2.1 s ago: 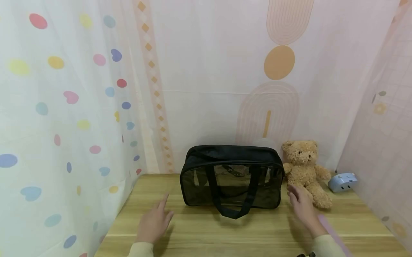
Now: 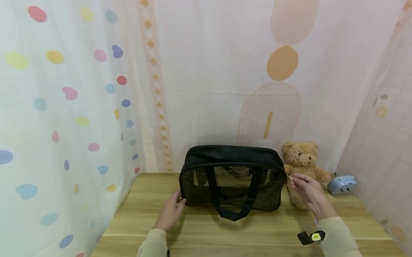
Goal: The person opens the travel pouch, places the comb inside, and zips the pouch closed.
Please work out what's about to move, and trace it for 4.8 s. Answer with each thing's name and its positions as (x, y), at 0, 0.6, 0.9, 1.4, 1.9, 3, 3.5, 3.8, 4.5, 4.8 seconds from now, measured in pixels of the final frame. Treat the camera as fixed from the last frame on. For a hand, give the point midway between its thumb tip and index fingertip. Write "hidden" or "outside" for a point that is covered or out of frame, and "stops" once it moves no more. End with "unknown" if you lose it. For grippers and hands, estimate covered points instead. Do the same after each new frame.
right hand: (282, 175) (285, 172) (285, 171) (283, 169) (282, 166) (279, 163) (275, 165) (272, 166) (266, 164) (263, 165)

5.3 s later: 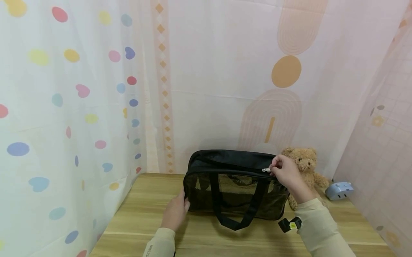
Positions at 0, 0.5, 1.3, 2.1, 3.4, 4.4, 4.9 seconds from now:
right hand: (261, 167) (256, 166) (246, 165) (239, 164) (213, 159) (192, 154) (181, 159)

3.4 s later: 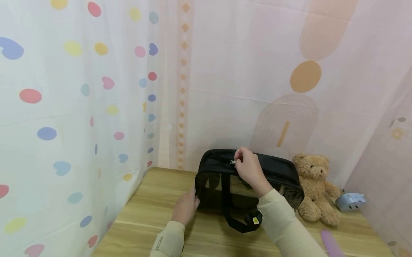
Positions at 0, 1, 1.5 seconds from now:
right hand: (226, 159) (206, 152) (195, 156)

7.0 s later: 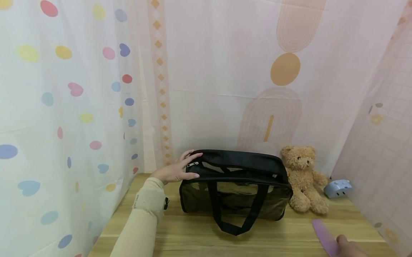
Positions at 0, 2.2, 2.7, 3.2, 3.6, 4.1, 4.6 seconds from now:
purple plastic comb: (326, 238) hidden hidden hidden (322, 212) (313, 193) (310, 180)

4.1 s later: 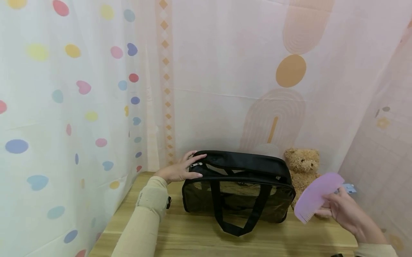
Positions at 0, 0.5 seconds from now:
purple plastic comb: (317, 196) (313, 183)
right hand: (313, 188) (309, 177)

